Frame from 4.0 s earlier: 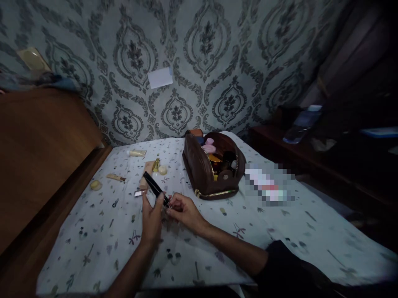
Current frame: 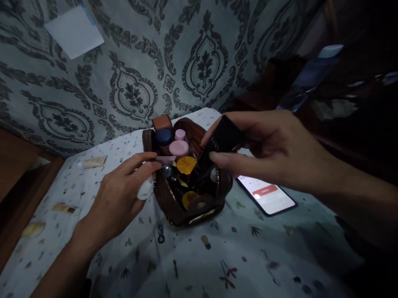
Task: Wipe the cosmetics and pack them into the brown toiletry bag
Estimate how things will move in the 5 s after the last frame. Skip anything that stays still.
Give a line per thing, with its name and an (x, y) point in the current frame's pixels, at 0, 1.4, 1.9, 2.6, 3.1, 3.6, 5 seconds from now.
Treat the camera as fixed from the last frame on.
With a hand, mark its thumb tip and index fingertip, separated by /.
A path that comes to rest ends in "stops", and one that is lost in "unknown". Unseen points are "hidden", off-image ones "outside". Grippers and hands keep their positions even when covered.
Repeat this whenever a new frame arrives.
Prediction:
white wipe: (146, 188) (154, 180) (154, 180) (107, 213) (101, 236) (71, 219) (79, 273)
cream tube with silver cap: (65, 208) (65, 208) (65, 208) (65, 208) (65, 208) (61, 210) (123, 248)
left hand: (139, 186)/(162, 166) (153, 177)/(166, 169) (155, 176)/(167, 163) (106, 215)/(114, 202) (102, 234)/(109, 229) (69, 226)/(71, 207) (84, 259)/(92, 254)
right hand: (205, 159)/(211, 150) (169, 152)/(164, 145) (171, 149)/(167, 152) (166, 144)/(167, 151) (95, 269)/(99, 270) (109, 246)/(109, 245) (116, 261)/(119, 249)

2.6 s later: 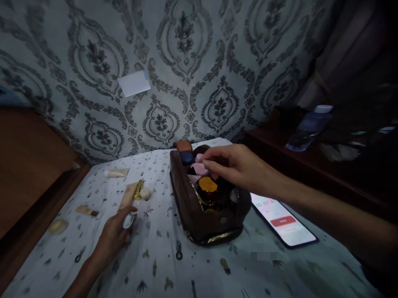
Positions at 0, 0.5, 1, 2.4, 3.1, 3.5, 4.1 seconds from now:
white wipe: (129, 220) (121, 243) (92, 222) (102, 274) (100, 264) (104, 270) (107, 271)
cream tube with silver cap: (87, 211) (87, 211) (81, 212) (138, 263) (121, 259) (129, 249) (139, 248)
left hand: (128, 222)/(136, 211) (122, 241)/(129, 237) (90, 229)/(95, 210) (112, 258)/(113, 258) (80, 245)/(106, 243) (103, 267)/(113, 241) (107, 273)/(112, 252)
right hand: (202, 164)/(199, 169) (133, 262)/(131, 267) (127, 255)/(126, 255) (137, 269)/(137, 259) (126, 268)/(131, 268) (130, 265)/(134, 258) (138, 269)/(139, 268)

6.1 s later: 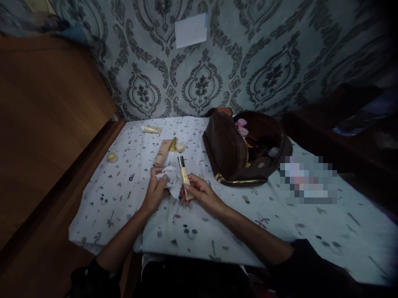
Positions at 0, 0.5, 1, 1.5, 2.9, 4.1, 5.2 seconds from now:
white wipe: (172, 180) (174, 179) (175, 187) (170, 194) hidden (176, 196) (157, 187)
cream tube with silver cap: (185, 176) (183, 177) (181, 182) (179, 190) (174, 193) (178, 191) (170, 188)
left hand: (167, 174)/(164, 172) (172, 177)/(166, 179) (175, 187)/(169, 180) (161, 198)/(173, 191) (163, 194)/(170, 190) (168, 198)/(177, 190) (153, 189)/(160, 181)
right hand: (183, 185)/(182, 184) (182, 186)/(181, 183) (178, 197)/(181, 199) (182, 193)/(179, 188) stops

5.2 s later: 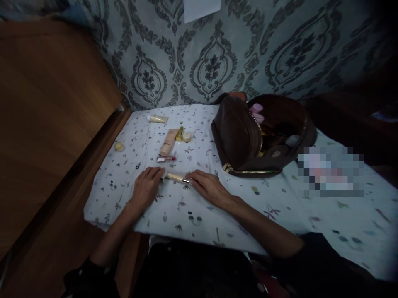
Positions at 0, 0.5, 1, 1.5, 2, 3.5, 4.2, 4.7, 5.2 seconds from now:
white wipe: (163, 176) (182, 184) (161, 174) (180, 169) (194, 170) (211, 173) (211, 175) (217, 171) (197, 164)
cream tube with silver cap: (176, 177) (185, 179) (176, 175) (181, 164) (210, 165) (259, 103) hidden hidden hidden
left hand: (158, 178)/(166, 170) (172, 184)/(180, 175) (154, 177)/(162, 165) (188, 176)/(188, 167) (200, 176)/(201, 168) (207, 177)/(208, 170) (203, 177)/(207, 170) (211, 175)/(215, 171) (194, 170)/(200, 167)
right hand: (189, 181)/(184, 179) (189, 182)/(186, 181) (189, 178)/(188, 181) (187, 182)/(185, 180) (205, 169)/(203, 170) (262, 99)/(256, 106) (252, 104)/(254, 117) (263, 93)/(258, 108) (223, 150)/(212, 153)

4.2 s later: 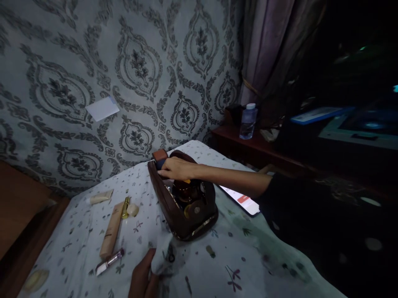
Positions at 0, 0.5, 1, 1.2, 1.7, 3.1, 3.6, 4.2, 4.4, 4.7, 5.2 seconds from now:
white wipe: (163, 256) (162, 251) (138, 256) (120, 259) (93, 249) (115, 204) (124, 225) (125, 229) (125, 230) (126, 233) (127, 264)
small shiny gold tube: (126, 207) (126, 207) (126, 207) (126, 207) (126, 207) (123, 212) (134, 239) (133, 231) stops
small round jar with yellow lid: (132, 210) (132, 210) (132, 210) (132, 210) (132, 210) (132, 210) (132, 210) (137, 207) (133, 211) (126, 217) (131, 246)
left hand: (153, 267)/(158, 249) (156, 266)/(162, 250) (135, 269)/(143, 258) (119, 268)/(123, 261) (92, 243)/(95, 245) (118, 202)/(119, 196) (127, 218)/(131, 218) (137, 209)/(133, 203) (137, 208)/(135, 204) (133, 217)/(131, 210) (131, 247)/(132, 233)
right hand: (159, 172)/(167, 179) (159, 165)/(165, 173) (125, 260)/(121, 264) (126, 258)/(126, 262) (127, 265)/(126, 268) (134, 265)/(127, 266) (133, 262)/(128, 266) (133, 263)/(127, 269) (136, 255)/(129, 258) (137, 241)/(134, 230) (133, 240)/(132, 240)

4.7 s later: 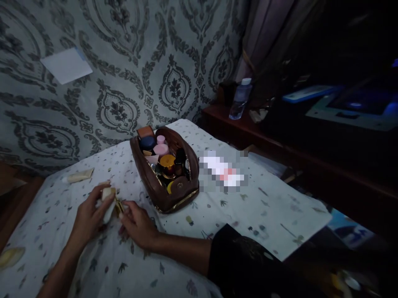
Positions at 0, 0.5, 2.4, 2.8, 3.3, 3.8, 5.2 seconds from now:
white wipe: (107, 209) (108, 236) (106, 242) (105, 245) (99, 256) (98, 248) (104, 239)
small round jar with yellow lid: (108, 195) (113, 221) (118, 223) (117, 229) (112, 241) (112, 231) (120, 225)
left hand: (114, 194)/(112, 188) (112, 222)/(114, 209) (103, 238)/(109, 228) (104, 233)/(114, 223) (95, 235)/(104, 243) (89, 237)/(95, 230) (105, 243)/(112, 222)
right hand: (119, 215)/(117, 206) (113, 215)/(114, 215) (113, 234)/(113, 222) (115, 240)/(102, 228) (103, 267)/(105, 220) (100, 256)/(110, 230) (113, 239)/(116, 223)

